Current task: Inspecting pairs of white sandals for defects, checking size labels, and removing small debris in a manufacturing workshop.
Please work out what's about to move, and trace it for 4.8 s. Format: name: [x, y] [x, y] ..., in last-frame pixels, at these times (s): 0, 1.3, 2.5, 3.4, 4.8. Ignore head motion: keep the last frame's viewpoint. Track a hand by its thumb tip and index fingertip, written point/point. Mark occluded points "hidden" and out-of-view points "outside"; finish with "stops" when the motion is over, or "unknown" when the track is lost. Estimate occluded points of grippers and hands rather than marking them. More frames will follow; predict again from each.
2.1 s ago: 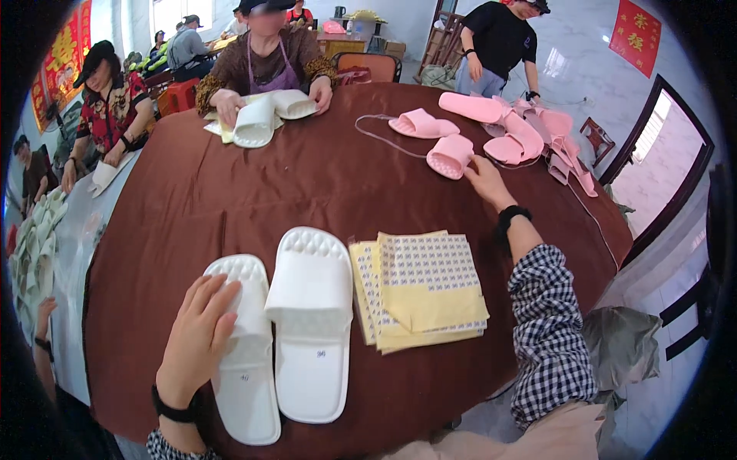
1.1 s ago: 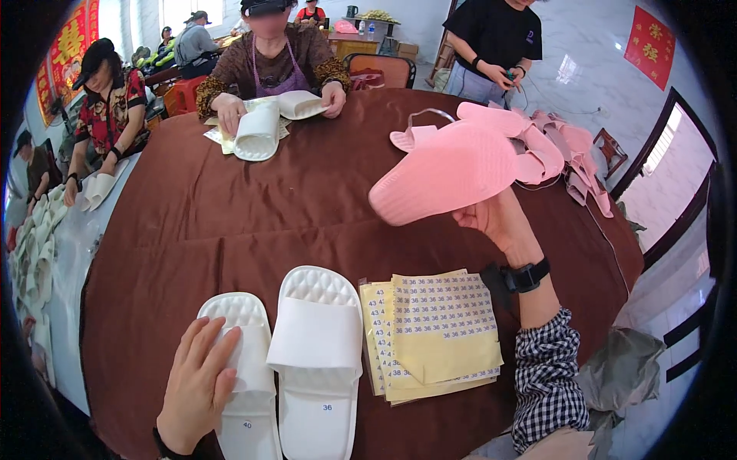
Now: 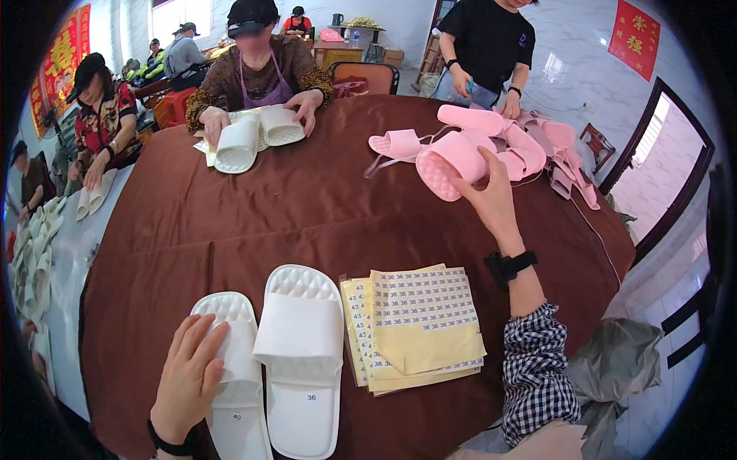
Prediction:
white slide sandal, size 40: [233, 377] [233, 377] [233, 384] [207, 355] [221, 379]
white slide sandal, size 36: [302, 359] [302, 359] [307, 365] [310, 390] [311, 398]
pink slide sandal: [456, 163] [455, 168] [428, 193] stops
small size 40 sticker: [236, 416] [236, 416] [239, 416] [217, 372] [239, 393]
left hand: [218, 362]/[222, 331] [220, 366]/[226, 331] [211, 373]/[206, 319] [176, 334]/[157, 291] [210, 356]/[185, 293]
right hand: [453, 182]/[480, 148] [458, 183]/[456, 175] [328, 360]/[306, 295] [338, 390]/[310, 317] [355, 337]/[348, 320]

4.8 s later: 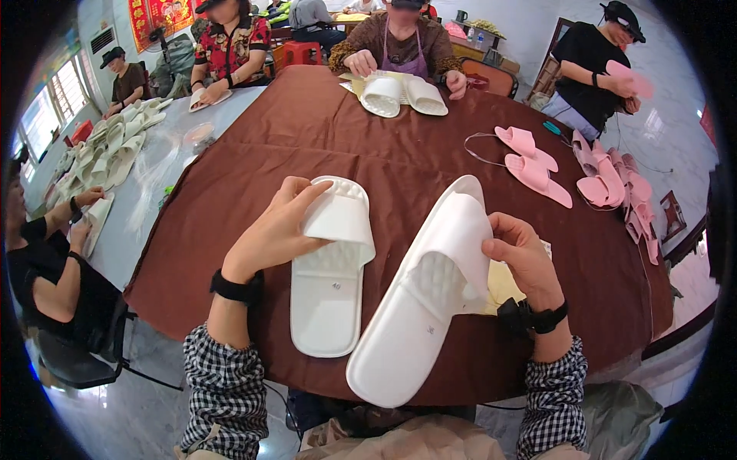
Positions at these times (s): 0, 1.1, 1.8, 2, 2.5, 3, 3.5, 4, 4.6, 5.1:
white slide sandal, size 40: [330, 264] [334, 278] [334, 278] [334, 278] [335, 263] [345, 295] stops
white slide sandal, size 36: [426, 290] [400, 207] [428, 256] [430, 268] [423, 263] stops
small size 40 sticker: [336, 286] [344, 277] [344, 277] [344, 277] [343, 277] [358, 316] hidden hidden hidden [357, 318]
left hand: [326, 243]/[328, 183] [343, 211]/[353, 176] [358, 254]/[373, 230] [335, 280]/[346, 263] [341, 329]/[331, 275] [360, 376]/[341, 312] [363, 375]/[344, 322] [363, 373]/[346, 321] [359, 371]/[348, 321] [360, 370]/[356, 324]
right hand: [481, 245]/[475, 235] [491, 217]/[496, 182] [461, 250]/[465, 196] [457, 255]/[454, 207] [435, 287]/[428, 245] [391, 353]/[378, 317] [389, 349]/[371, 319] [390, 343]/[362, 315] [384, 347]/[363, 317] [383, 349]/[367, 315]

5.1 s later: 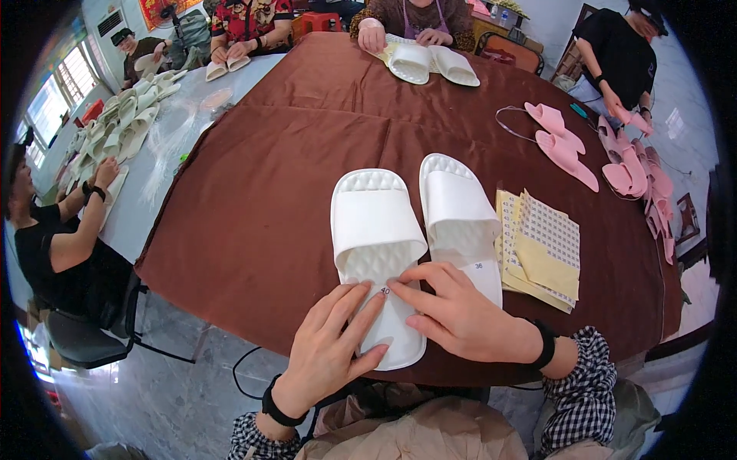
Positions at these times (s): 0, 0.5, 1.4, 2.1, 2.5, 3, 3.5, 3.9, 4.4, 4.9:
left hand: [384, 347]/[383, 298] [384, 346]/[381, 299] [382, 346]/[377, 299] [382, 345]/[378, 298] [385, 344]/[380, 297] [389, 340]/[382, 295] [397, 334]/[387, 288] [397, 335]/[384, 289] [402, 331]/[389, 284] [396, 322]/[387, 283]
right hand: [411, 325]/[396, 288] [411, 322]/[395, 290] [411, 323]/[395, 290] [416, 323]/[398, 291] [413, 325]/[399, 292] [414, 325]/[398, 288] [420, 322]/[403, 289] [421, 311]/[405, 289] [421, 316]/[403, 285] [419, 318]/[400, 288]

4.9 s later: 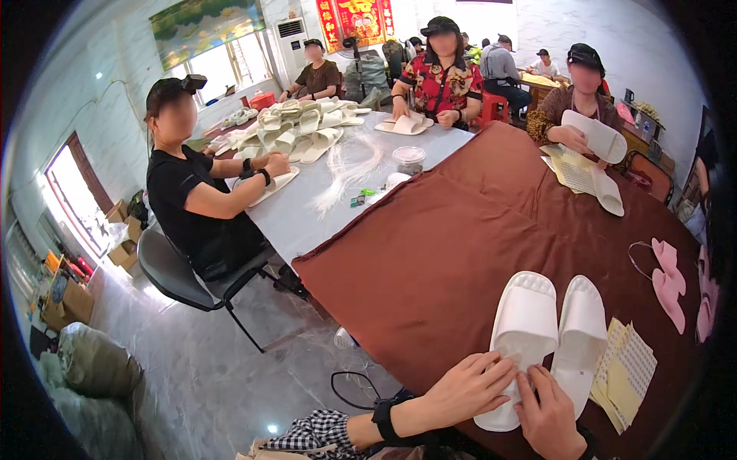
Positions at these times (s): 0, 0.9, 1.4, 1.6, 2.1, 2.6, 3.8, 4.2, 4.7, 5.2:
left hand: [500, 401]/[513, 367] [487, 401]/[502, 369] [482, 409]/[504, 383] [476, 404]/[502, 378] [471, 403]/[492, 381] [477, 400]/[504, 378] [484, 407]/[504, 378] stops
right hand: [522, 403]/[524, 373] [537, 417]/[541, 398] [521, 398]/[516, 381] [519, 392]/[515, 375] [516, 394]/[514, 376] [524, 396]/[518, 378] [524, 409]/[522, 380] [522, 397]/[516, 373] stops

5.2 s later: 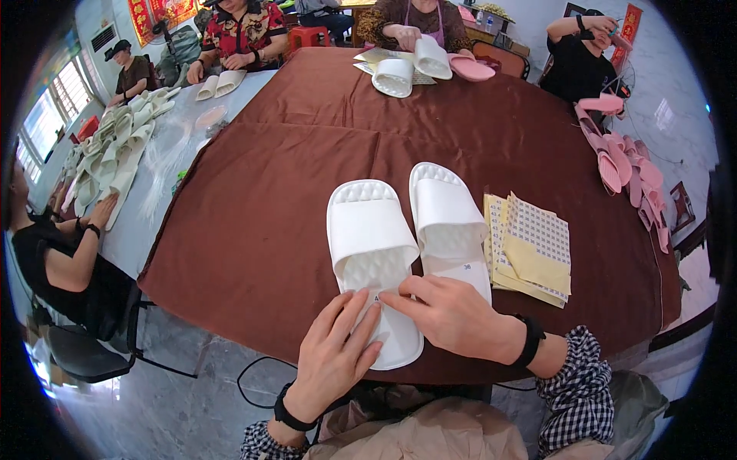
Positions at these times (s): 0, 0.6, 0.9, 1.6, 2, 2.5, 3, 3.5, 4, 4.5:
white slide sandal, size 40: [373, 270] [376, 270] [376, 269] [379, 271] [378, 269] [364, 249] [360, 241] stops
small size 40 sticker: [378, 298] [380, 298] [380, 298] [379, 298] [374, 297] [353, 270] [351, 263] [351, 263] [351, 263] hidden
left hand: [376, 345]/[378, 307] [376, 342]/[377, 306] [376, 343]/[378, 306] [373, 341]/[367, 309] [392, 366]/[368, 313] [367, 345]/[342, 287] [438, 371]/[452, 322] [439, 366]/[449, 318] [441, 364]/[452, 316] [360, 302]/[368, 242]
right hand: [412, 316]/[391, 296] [418, 320]/[391, 298] [416, 326]/[394, 298] [426, 336]/[407, 312] [476, 324]/[469, 304] [470, 308]/[471, 273] [471, 310]/[470, 278] [474, 311]/[470, 282] [471, 243]/[464, 211] [462, 227]/[452, 190]

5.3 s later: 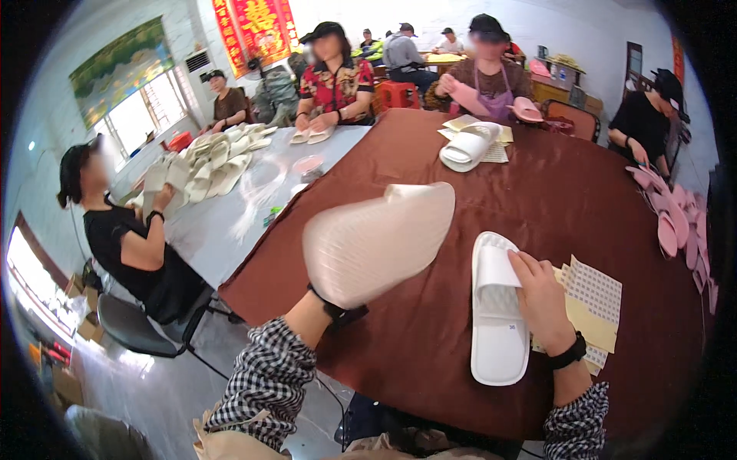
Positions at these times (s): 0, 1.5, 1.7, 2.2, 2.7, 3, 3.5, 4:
white slide sandal, size 40: [378, 242] [415, 277] [407, 274] [409, 273] [409, 285] [418, 299] stops
left hand: [356, 228]/[389, 223] [394, 285]/[413, 266] [387, 288]/[413, 269] [417, 223]/[428, 200] [420, 259]/[422, 222] [432, 276]/[445, 235] [312, 312]/[311, 305] [306, 307]/[306, 305]
right hand: [522, 285]/[514, 253] [416, 385]/[405, 331] [433, 359]/[424, 310] [500, 295]/[502, 259] [495, 300]/[492, 281] [486, 308]/[482, 286] stops

